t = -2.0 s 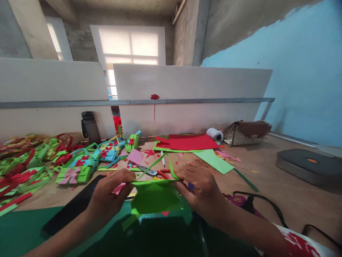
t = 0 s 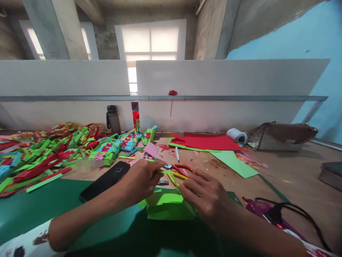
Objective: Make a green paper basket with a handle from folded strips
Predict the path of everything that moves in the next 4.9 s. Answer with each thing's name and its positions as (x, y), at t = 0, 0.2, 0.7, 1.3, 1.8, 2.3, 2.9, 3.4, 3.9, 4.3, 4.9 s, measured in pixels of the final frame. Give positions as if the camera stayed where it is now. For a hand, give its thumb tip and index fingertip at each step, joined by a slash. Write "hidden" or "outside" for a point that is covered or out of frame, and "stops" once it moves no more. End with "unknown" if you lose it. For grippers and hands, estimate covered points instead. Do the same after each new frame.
green paper basket with handle: (168, 204) (168, 204) (169, 197) (168, 196) (169, 185) (166, 192) (165, 192) (168, 199) (163, 210) (162, 216) (158, 217)
left hand: (161, 173)/(166, 175) (161, 174)/(174, 170) (141, 179)/(146, 173) (148, 181)/(150, 184) (157, 198)/(164, 183) (160, 187)/(160, 180) (164, 199)/(165, 192) (171, 210)/(172, 192) (162, 254)/(173, 212) (150, 241)/(156, 233) (151, 239)/(150, 236)
right hand: (187, 191)/(178, 189) (188, 194)/(178, 191) (190, 182)/(185, 186) (187, 182)/(186, 190) (188, 179)/(195, 193) (188, 187)/(186, 189) (189, 219)/(176, 206) (179, 207)/(177, 210) (174, 223)/(169, 231) (162, 251)/(156, 249) unknown

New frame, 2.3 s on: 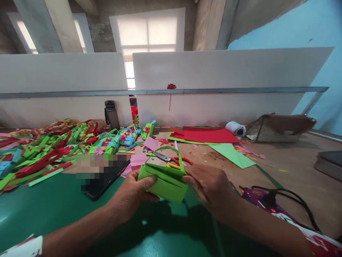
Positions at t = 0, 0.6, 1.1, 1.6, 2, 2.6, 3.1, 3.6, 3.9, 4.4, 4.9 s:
green paper basket with handle: (165, 181) (164, 181) (167, 188) (162, 198) (161, 205) (157, 205) (157, 203) (157, 203) (158, 204) (157, 202) (157, 193)
left hand: (159, 177)/(159, 171) (162, 188)/(164, 182) (169, 198)/(171, 182) (161, 237)/(172, 200) (150, 227)/(156, 220) (151, 225)/(150, 223) (151, 225)/(149, 220) (153, 224)/(154, 217) (153, 220)/(154, 219) (152, 217)/(150, 221) (144, 203)/(144, 215)
right hand: (186, 176)/(184, 179) (186, 204)/(174, 193) (177, 195)/(175, 197) (172, 210)/(168, 217) (162, 235)/(156, 233) unknown

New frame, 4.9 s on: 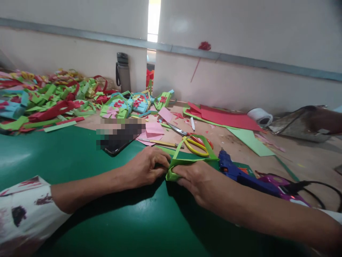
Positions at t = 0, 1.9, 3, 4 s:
green paper basket with handle: (182, 163) (188, 167) (193, 168) (197, 172)
right hand: (179, 179)/(179, 191) (210, 178)/(208, 180) (212, 173)/(211, 177) (214, 180)/(221, 186)

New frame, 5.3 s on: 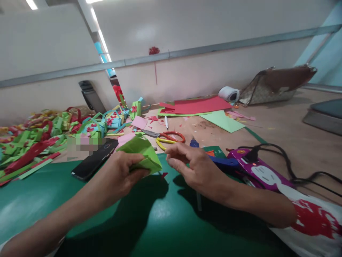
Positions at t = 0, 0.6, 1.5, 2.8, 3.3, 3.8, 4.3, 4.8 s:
green paper basket with handle: (141, 153) (141, 175) (143, 183) (150, 143) (149, 143) (146, 153) (142, 164) (143, 165)
left hand: (150, 171)/(151, 176) (152, 164)/(147, 170) (152, 168)/(144, 175) (161, 233)/(170, 193) (128, 156)/(130, 157) (129, 167)/(125, 167) (126, 176)/(123, 182) (137, 184)/(144, 167)
right hand: (170, 159)/(167, 160) (166, 166)/(165, 170) (171, 178)/(169, 184) (169, 153)/(176, 164) (168, 156)/(174, 164) (164, 163)/(170, 171) (164, 174)/(170, 182) (164, 180)/(170, 187)

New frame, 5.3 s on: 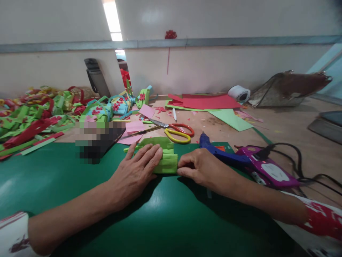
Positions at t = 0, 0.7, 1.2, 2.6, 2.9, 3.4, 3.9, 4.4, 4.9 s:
green paper basket with handle: (160, 156) (161, 155) (160, 145) (159, 143) (160, 144) (159, 144) (165, 146) (163, 140) (176, 150)
left hand: (153, 170)/(163, 153) (154, 169)/(165, 153) (126, 147)/(125, 144) (142, 154)/(134, 157) (142, 155)/(135, 159) (148, 162)/(138, 132) (164, 159)/(166, 139) (158, 155)/(158, 132) (174, 168)/(172, 143)
right hand: (180, 171)/(185, 179) (181, 171)/(184, 178) (180, 154)/(185, 162) (178, 151)/(184, 160) (180, 152)/(185, 161) (177, 154)/(181, 164) (177, 158)/(183, 169) (185, 149)/(183, 147) (183, 164)/(177, 157)

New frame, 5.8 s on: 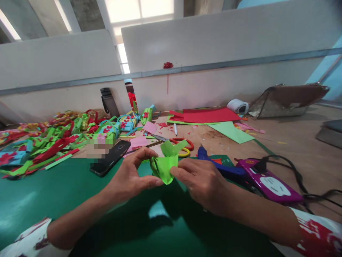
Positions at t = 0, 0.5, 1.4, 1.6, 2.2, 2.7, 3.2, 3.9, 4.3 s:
green paper basket with handle: (166, 163) (162, 167) (162, 170) (163, 170) (163, 173) (163, 173) (163, 169) (156, 167) (159, 162)
left hand: (164, 181)/(158, 160) (169, 191)/(156, 194) (168, 189)/(166, 198) (168, 190)/(165, 200) (168, 194)/(162, 195) (171, 195)/(171, 194) (165, 186)/(166, 193) (167, 183)/(166, 185) (173, 178)/(176, 177)
right hand: (181, 173)/(172, 178) (176, 178)/(170, 180) (172, 174)/(185, 189) (174, 173)/(185, 190) (172, 175)/(184, 190) (172, 177)/(182, 190) (174, 173)/(179, 182) (174, 167)/(169, 168) (172, 164)/(165, 155)

